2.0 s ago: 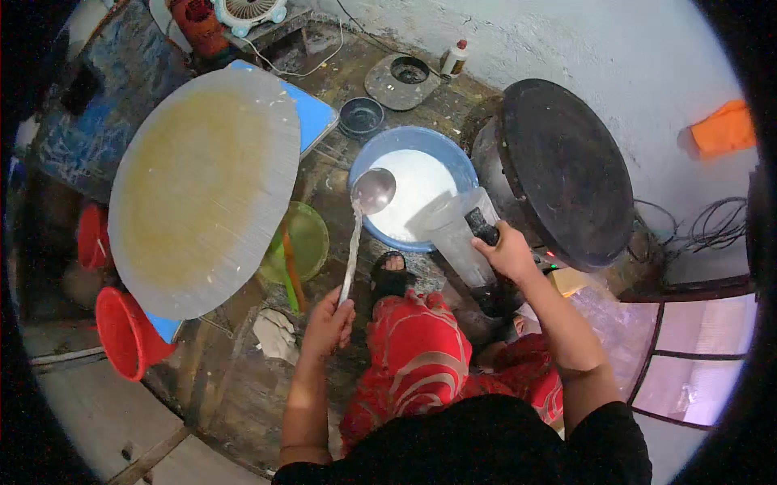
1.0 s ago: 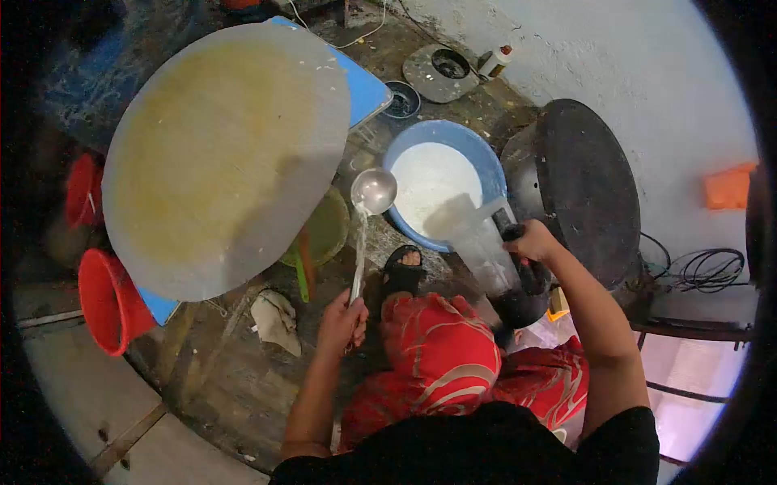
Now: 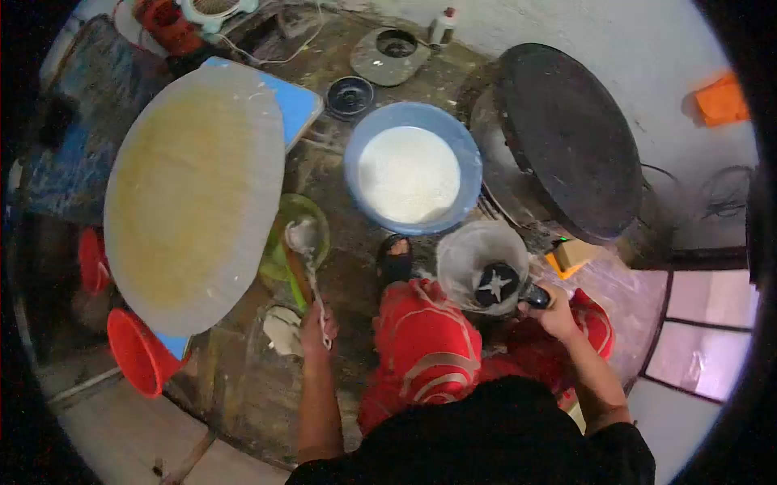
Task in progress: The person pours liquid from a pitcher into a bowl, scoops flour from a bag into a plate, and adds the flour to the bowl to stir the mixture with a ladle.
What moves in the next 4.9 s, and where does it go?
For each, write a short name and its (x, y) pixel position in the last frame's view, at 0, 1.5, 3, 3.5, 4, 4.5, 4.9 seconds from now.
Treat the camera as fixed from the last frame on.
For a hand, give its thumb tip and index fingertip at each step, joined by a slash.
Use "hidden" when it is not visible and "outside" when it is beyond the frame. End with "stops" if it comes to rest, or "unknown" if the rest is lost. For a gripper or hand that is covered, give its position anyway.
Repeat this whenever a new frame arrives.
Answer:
clear blender pitcher: (484, 269) (324, 11) (318, 44) (318, 44) (318, 44) (318, 44) hidden
left hand: (315, 305)/(324, 298) (386, 269)/(367, 238) (398, 345)/(388, 305) (523, 361)/(528, 329) (508, 382)/(517, 363) (522, 378)/(540, 358) (544, 342)/(554, 322)
right hand: (523, 308)/(530, 301) (348, 12)/(354, 8) (447, 249)/(440, 239) (602, 381)/(606, 372) (602, 385)/(618, 375) (574, 411)/(581, 400) (573, 452)/(582, 451)

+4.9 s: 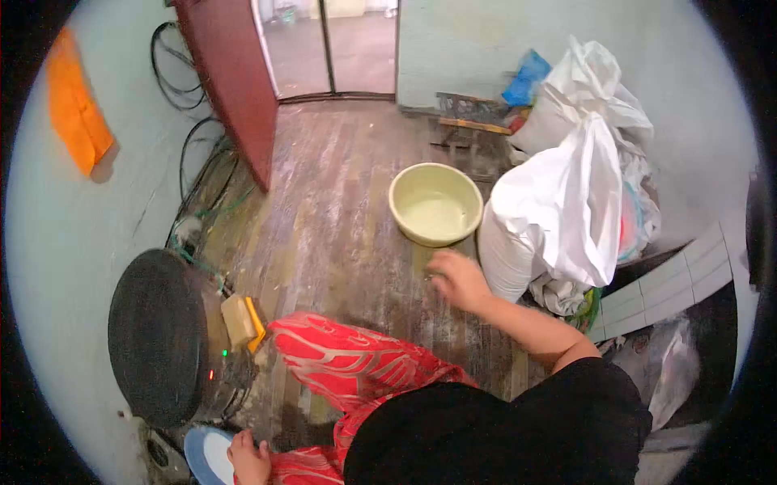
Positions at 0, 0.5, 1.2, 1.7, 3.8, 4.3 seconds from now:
shallow metal plate: hidden hidden (548, 220) hidden (572, 221) hidden
left hand: (265, 444)/(251, 431) (268, 437)/(259, 425) (272, 440)/(264, 432) (272, 448)/(265, 440) unknown
right hand: (441, 281)/(438, 264) (560, 222)/(582, 207) (557, 215)/(549, 214) (547, 210)/(541, 208) (573, 311)/(578, 298) (559, 219)/(561, 206)

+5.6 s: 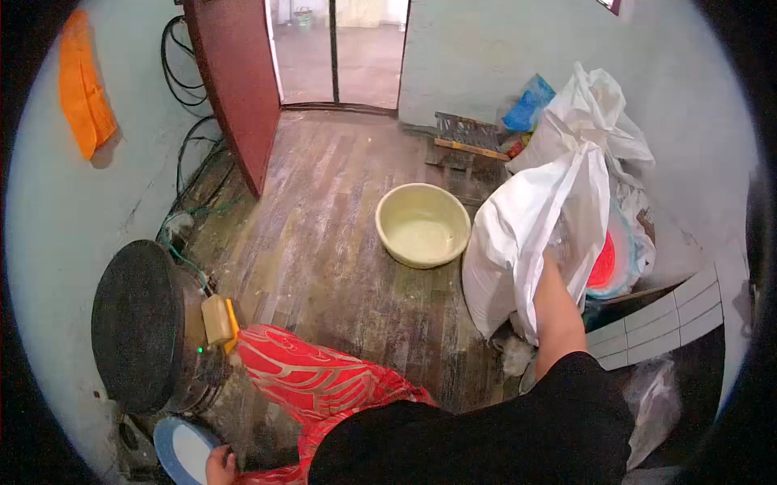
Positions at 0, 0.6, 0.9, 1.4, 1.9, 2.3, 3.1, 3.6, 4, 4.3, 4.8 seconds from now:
shallow metal plate: (559, 236) (579, 221) (599, 213) (514, 127) (153, 340) (153, 436) (172, 464) (175, 474) (170, 477) (176, 478) (154, 451)
left hand: (235, 456)/(231, 448) (221, 439)/(215, 425) (219, 437)/(212, 424) (227, 443)/(219, 428) (273, 456)/(270, 451) (270, 471)/(260, 458) (248, 451)/(234, 440) (260, 430)/(243, 423) (282, 400)/(263, 394) (264, 416)/(247, 404) (266, 435)/(251, 427)
right hand: (539, 240)/(543, 236) (570, 229)/(564, 223) (592, 227)/(592, 218) (526, 195)/(515, 177) (197, 361)/(195, 353) (172, 438)/(173, 428) (175, 449)/(152, 442) (175, 454)/(158, 458) (172, 456)/(156, 463) (173, 453)/(158, 462) (165, 442)/(153, 428)

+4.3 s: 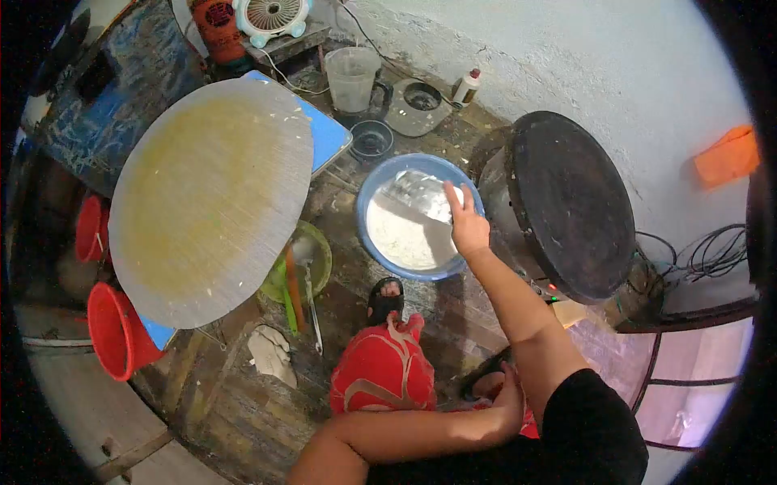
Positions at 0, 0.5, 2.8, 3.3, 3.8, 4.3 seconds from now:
shallow metal plate: (420, 196) (472, 188) hidden hidden hidden hidden
left hand: (511, 389)/(525, 374) (516, 417)/(519, 394) (529, 484)/(526, 469) (476, 403)/(476, 394) (448, 379)/(440, 364) (451, 394)/(443, 378)
right hand: (465, 219)/(454, 185) (495, 230)/(506, 210) outside outside outside outside

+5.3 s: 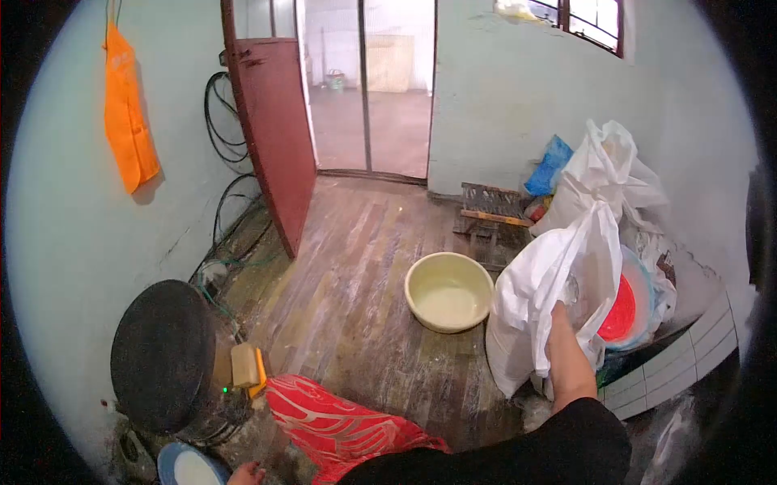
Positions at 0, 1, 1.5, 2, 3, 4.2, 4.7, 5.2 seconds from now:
shallow metal plate: (568, 292) (601, 277) (570, 231) (243, 330) (170, 475) (159, 484) (130, 414) (457, 181)
left hand: (269, 471)/(261, 463) (248, 456)/(245, 445) (250, 458)/(245, 447) outside/(264, 481) (270, 484)/(266, 475) (266, 484)/(259, 475) (260, 470)/(261, 464) (276, 470)/(265, 460)
right hand: (545, 298)/(542, 297) (599, 298)/(595, 294) (582, 279)/(577, 272) (291, 361)/(287, 351) (178, 466)/(156, 449) (169, 468)/(144, 463) (152, 418)/(151, 407) (488, 236)/(497, 216)

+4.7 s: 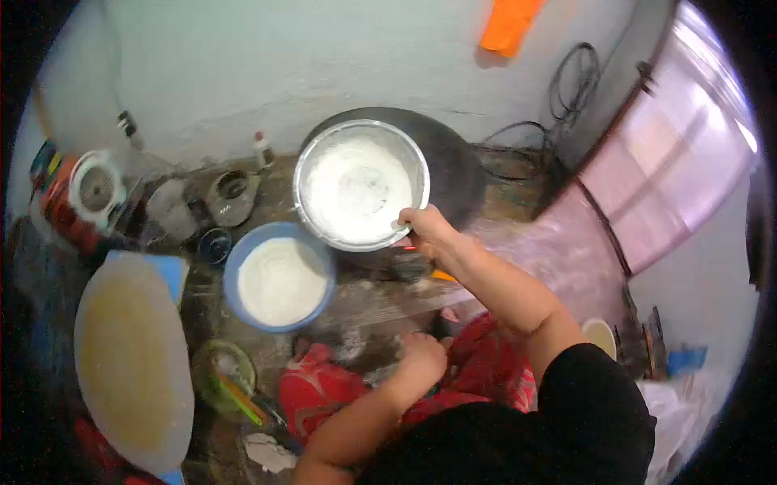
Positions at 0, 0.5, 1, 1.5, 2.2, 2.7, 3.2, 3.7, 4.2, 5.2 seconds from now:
metal ladle: (244, 384) (244, 384) (244, 384) (244, 384) (243, 383) (234, 379) (270, 313) (292, 306) (290, 292) (299, 283)
shallow metal plate: (361, 184) (709, 318) (656, 437) hidden hidden hidden hidden hidden hidden hidden
left hand: (445, 355)/(442, 348) (446, 362)/(437, 344) (441, 364)/(433, 344) (409, 343)/(409, 311) (270, 405)/(277, 407) (254, 407)/(267, 406) (302, 324)/(309, 324) (380, 346)/(350, 330) (423, 301)/(412, 286) (290, 243)/(283, 234)
right hand: (400, 217)/(398, 205) (697, 356)/(700, 352) (642, 457)/(653, 467) (673, 347)/(688, 343) (507, 301)/(494, 287) (480, 319)/(464, 309) (333, 297)/(328, 313) (331, 333)/(331, 331) (320, 311)/(319, 318) (392, 368)/(374, 350)

